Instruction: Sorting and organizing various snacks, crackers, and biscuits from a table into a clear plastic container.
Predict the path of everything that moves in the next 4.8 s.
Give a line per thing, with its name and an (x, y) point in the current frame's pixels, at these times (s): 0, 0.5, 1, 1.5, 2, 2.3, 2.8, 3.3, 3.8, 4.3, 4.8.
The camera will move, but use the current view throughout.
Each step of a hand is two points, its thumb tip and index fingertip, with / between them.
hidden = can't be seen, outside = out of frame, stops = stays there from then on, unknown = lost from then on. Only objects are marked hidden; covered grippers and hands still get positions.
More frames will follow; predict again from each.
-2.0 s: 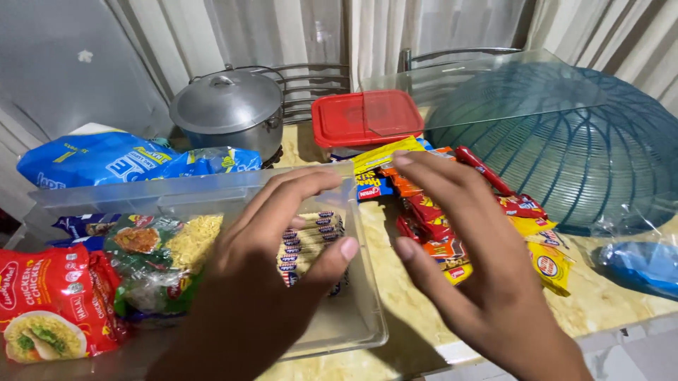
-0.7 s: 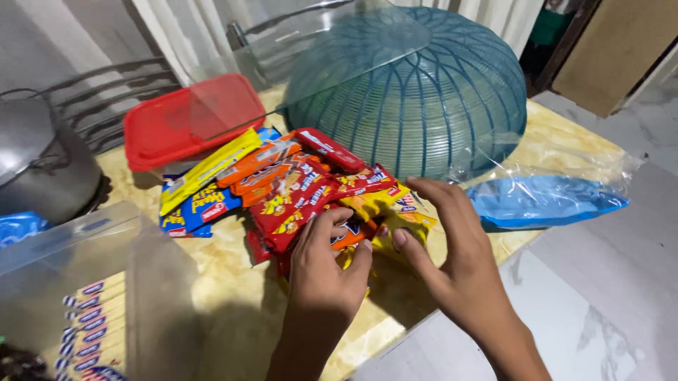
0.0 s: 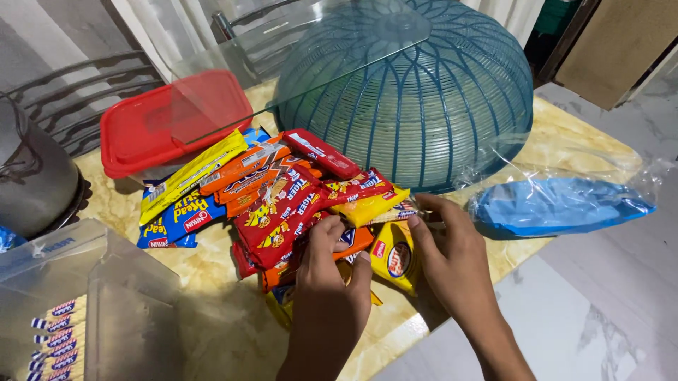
SkyFlakes cracker pack: (398, 212) (375, 222) (368, 234) (339, 231) (330, 240) (293, 221) outside outside outside outside outside
left hand: (364, 257)/(336, 220) (352, 256)/(326, 220) (318, 248)/(320, 240) (295, 251)/(283, 230) (273, 257)/(263, 224) (236, 271)/(215, 223) outside/(44, 351) outside outside outside outside
right hand: (413, 219)/(420, 199) (412, 230)/(414, 210) (410, 249)/(411, 225) (401, 271)/(411, 230) (402, 246)/(408, 195) (393, 245)/(409, 178) (195, 370)/(230, 294) outside outside outside (70, 379)/(68, 361)

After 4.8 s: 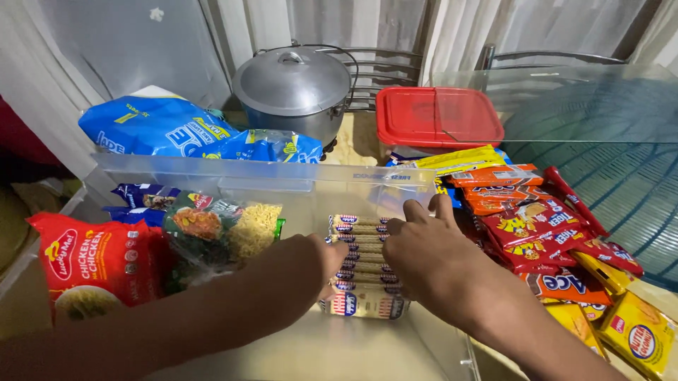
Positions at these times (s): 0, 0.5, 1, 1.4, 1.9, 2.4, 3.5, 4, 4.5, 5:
left hand: (330, 299)/(328, 269) (337, 293)/(328, 245) (353, 297)/(342, 250) (350, 299)/(335, 248) (347, 304)/(329, 247) (355, 282)/(320, 227) (629, 316)/(602, 243) outside (657, 279)/(640, 216) (596, 221)/(587, 185)
right hand: (412, 281)/(405, 267) (392, 265)/(392, 255) (385, 250)/(392, 245) (385, 253)/(393, 249) (388, 260)/(391, 251) (401, 255)/(401, 233) (618, 297)/outside outside outside (654, 235)/outside

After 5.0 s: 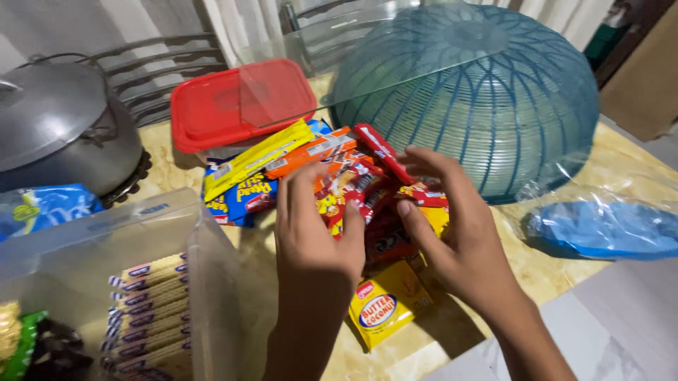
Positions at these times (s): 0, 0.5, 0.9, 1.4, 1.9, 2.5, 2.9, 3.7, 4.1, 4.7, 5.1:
orange Ace cracker pack: (310, 153) (310, 153) (305, 157) (306, 162) (319, 138) (321, 116) (317, 140) (367, 156) (245, 229) outside (50, 317)
left hand: (352, 207)/(327, 171) (304, 162)/(275, 144) (294, 169)/(258, 153) (292, 169)/(267, 151) (292, 150)/(278, 119) (267, 141)/(256, 117) (274, 138)/(282, 142) (375, 303)/(350, 263) outside outside outside
right hand: (404, 205)/(413, 152) (344, 147)/(344, 100) (341, 154)/(332, 118) (342, 163)/(327, 141) (338, 149)/(337, 135) (318, 137)/(316, 134) (317, 153)/(311, 152) (388, 225)/(376, 177) outside/(68, 262) outside outside

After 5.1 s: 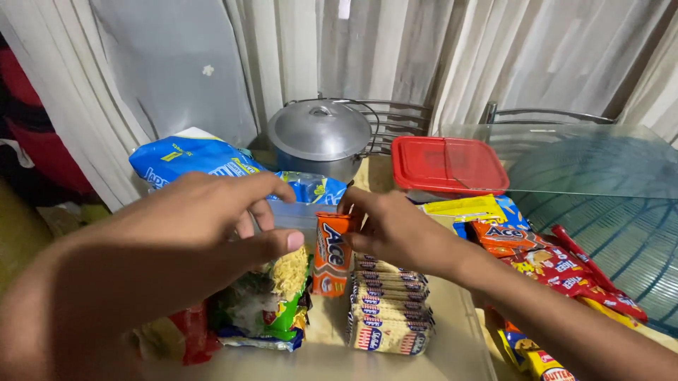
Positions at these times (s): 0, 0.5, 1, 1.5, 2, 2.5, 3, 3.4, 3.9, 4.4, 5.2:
orange Ace cracker pack: (506, 236) (506, 236) (506, 236) (506, 236) (506, 236) (506, 236) (506, 236) (506, 236) (506, 236) (510, 231) (515, 222)
left hand: (311, 242)/(295, 203) (263, 250)/(258, 201) (250, 256)/(253, 205) (228, 258)/(231, 194) (249, 280)/(240, 201) (295, 310)/(297, 217) (489, 311)/(498, 233) (595, 320)/(599, 270) (669, 314)/(617, 231) (542, 218)/(515, 203) (499, 215)/(496, 199)
right hand: (349, 240)/(335, 207) (337, 239)/(340, 217) (332, 238)/(331, 205) (331, 236)/(338, 227) (335, 238)/(335, 211) (370, 230)/(380, 206) (524, 247)/(533, 191) (578, 267)/(586, 205) (546, 246)/(540, 203) (544, 242)/(529, 222) (533, 240)/(524, 214)

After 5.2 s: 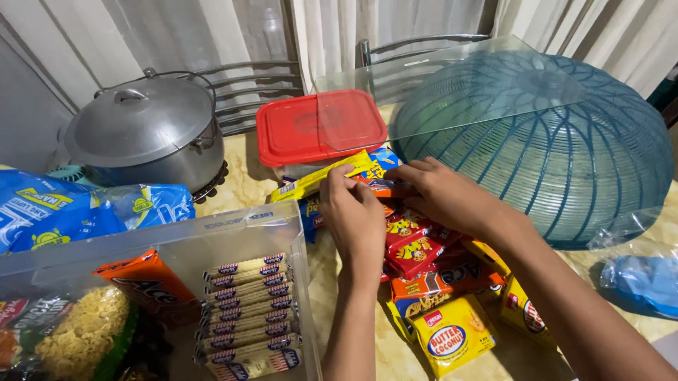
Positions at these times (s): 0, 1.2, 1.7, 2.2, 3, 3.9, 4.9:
orange Ace cracker pack: (381, 187) (386, 178) (445, 214) (285, 248) (110, 312) (135, 291) (152, 304)
left hand: (359, 186)/(351, 168) (335, 182)/(339, 166) (398, 252)/(369, 206) (158, 352)/(89, 250) outside (17, 289)/(41, 251) (44, 318)/(39, 290)
right hand: (401, 204)/(387, 176) (434, 219)/(424, 158) (526, 275)/(519, 177) (372, 361)/(360, 194) outside (38, 303)/(64, 263) (95, 315)/(108, 289)

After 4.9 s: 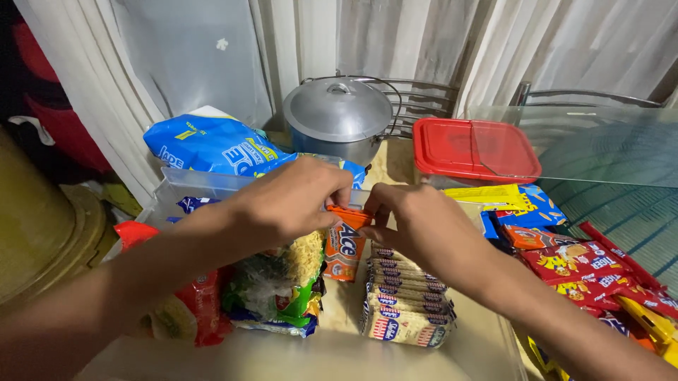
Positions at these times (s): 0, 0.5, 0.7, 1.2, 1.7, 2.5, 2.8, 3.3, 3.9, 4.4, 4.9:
orange Ace cracker pack: (535, 237) (535, 237) (535, 237) (535, 237) (535, 237) (535, 237) (535, 237) (535, 237) (544, 233) (586, 212) outside
left hand: (336, 221)/(338, 201) (331, 229)/(339, 200) (330, 228)/(340, 204) (332, 232)/(340, 202) (348, 222)/(350, 191) (571, 209)/(579, 165) (595, 217)/(597, 178) (539, 231)/(539, 211) (526, 242)/(533, 214) (542, 204)/(574, 178) outside
right hand: (366, 231)/(375, 216) (358, 236)/(363, 212) (359, 235)/(362, 210) (361, 233)/(364, 206) (373, 229)/(374, 189) (605, 213)/(625, 167) (664, 227)/outside (653, 242)/(665, 211) (641, 247)/(647, 217) (649, 244)/(656, 215) (646, 232)/(666, 198)

